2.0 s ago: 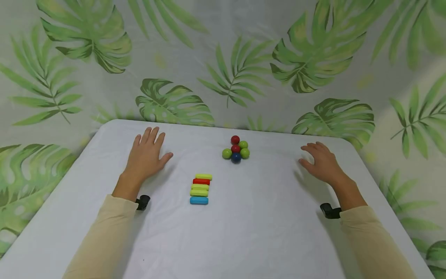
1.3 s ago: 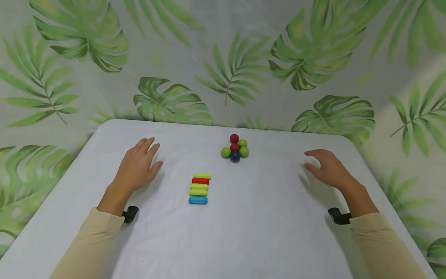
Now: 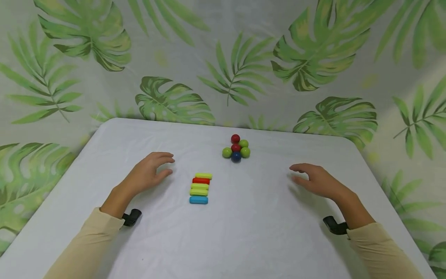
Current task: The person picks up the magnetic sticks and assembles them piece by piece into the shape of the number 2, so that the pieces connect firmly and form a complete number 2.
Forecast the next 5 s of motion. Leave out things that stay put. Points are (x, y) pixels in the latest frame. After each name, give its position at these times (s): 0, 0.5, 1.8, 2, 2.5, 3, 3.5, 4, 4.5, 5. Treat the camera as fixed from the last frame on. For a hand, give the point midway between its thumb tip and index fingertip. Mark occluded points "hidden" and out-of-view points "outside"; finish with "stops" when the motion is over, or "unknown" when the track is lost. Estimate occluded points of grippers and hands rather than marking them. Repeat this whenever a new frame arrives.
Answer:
yellow-green magnetic stick: (203, 176) (203, 176) (203, 176) (203, 176) (204, 176) (204, 175) (205, 175) (205, 174) (205, 173) (209, 165)
left hand: (177, 166) (181, 169) (199, 172) (201, 172) (205, 172) (207, 173) (210, 173) (210, 175) (210, 174) (214, 167)
right hand: (294, 173) (285, 174) (245, 175) (244, 175) (245, 177) (249, 177) (251, 173) (250, 170) (252, 170) (259, 169)

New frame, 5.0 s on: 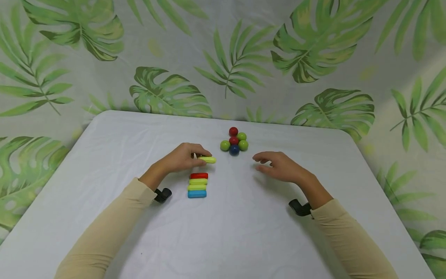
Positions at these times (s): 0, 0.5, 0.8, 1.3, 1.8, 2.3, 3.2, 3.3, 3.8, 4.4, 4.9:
green magnetic ball: (225, 146) (225, 146) (225, 146) (225, 146) (225, 146) (225, 146) (225, 146) (225, 146) (224, 143) (246, 145) (260, 147)
right hand: (258, 163) (261, 162) (263, 157) (252, 143) (241, 140) (230, 141) (227, 144) (227, 144) (225, 142) (248, 145) (260, 147)

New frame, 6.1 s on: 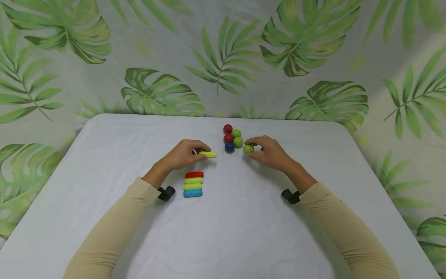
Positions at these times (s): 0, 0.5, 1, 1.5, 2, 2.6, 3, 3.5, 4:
yellow-green magnetic stick: (208, 154) (208, 154) (208, 155) (209, 154) (209, 154) (212, 155) (213, 156) (214, 155) (219, 157)
green magnetic ball: (249, 150) (244, 152) (237, 153) (235, 154) (231, 155) (228, 156) (227, 156) (228, 156) (233, 157)
left hand: (212, 154) (212, 156) (212, 155) (213, 155) (213, 155) (216, 155) (217, 156) (218, 156) (223, 157)
right hand: (250, 149) (244, 153) (237, 154) (236, 155) (232, 156) (229, 157) stops

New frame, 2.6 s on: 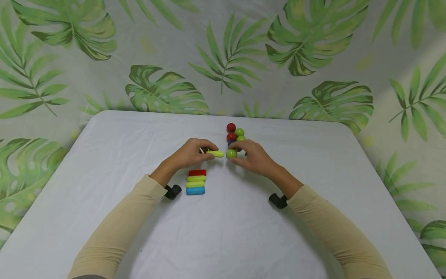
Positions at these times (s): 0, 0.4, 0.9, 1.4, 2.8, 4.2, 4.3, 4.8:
yellow-green magnetic stick: (215, 153) (217, 154) (217, 153) (222, 155) (245, 166) stops
green magnetic ball: (231, 155) (230, 155) (231, 155) (236, 156) (257, 163) (260, 163) stops
left hand: (219, 154) (220, 155) (221, 154) (226, 155) (227, 148) (245, 138) stops
right hand: (232, 155) (231, 156) (231, 155) (231, 157) (251, 165) (254, 167) stops

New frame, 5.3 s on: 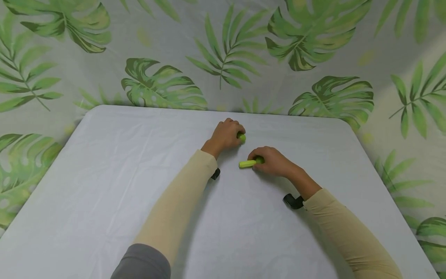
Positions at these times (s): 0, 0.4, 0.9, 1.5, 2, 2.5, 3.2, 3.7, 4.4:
yellow-green magnetic stick: (247, 164) (247, 164) (248, 164) (247, 164) (247, 163) (246, 163) (244, 162) (243, 162) (238, 162)
green magnetic ball: (259, 160) (259, 160) (260, 160) (259, 160) (259, 160) (258, 159) (257, 159) (255, 159) (250, 160)
green magnetic ball: (241, 138) (241, 136) (241, 131) (232, 135) (222, 143) (218, 147) (217, 153) (219, 159) (220, 162)
left hand: (246, 136) (246, 134) (246, 130) (236, 136) (226, 144) (222, 148) (221, 153) (222, 159) (224, 162)
right hand: (253, 164) (253, 164) (254, 164) (253, 164) (253, 164) (252, 163) (251, 163) (249, 163) (244, 163)

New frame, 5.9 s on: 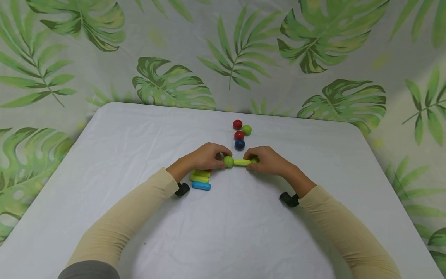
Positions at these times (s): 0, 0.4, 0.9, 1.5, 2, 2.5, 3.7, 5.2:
yellow-green magnetic stick: (199, 179) (199, 179) (199, 179) (199, 179) (202, 177) (210, 182) (221, 187) (261, 175)
right hand: (249, 164) (248, 163) (249, 162) (229, 175) (210, 182) (217, 184) (227, 187) (263, 176)

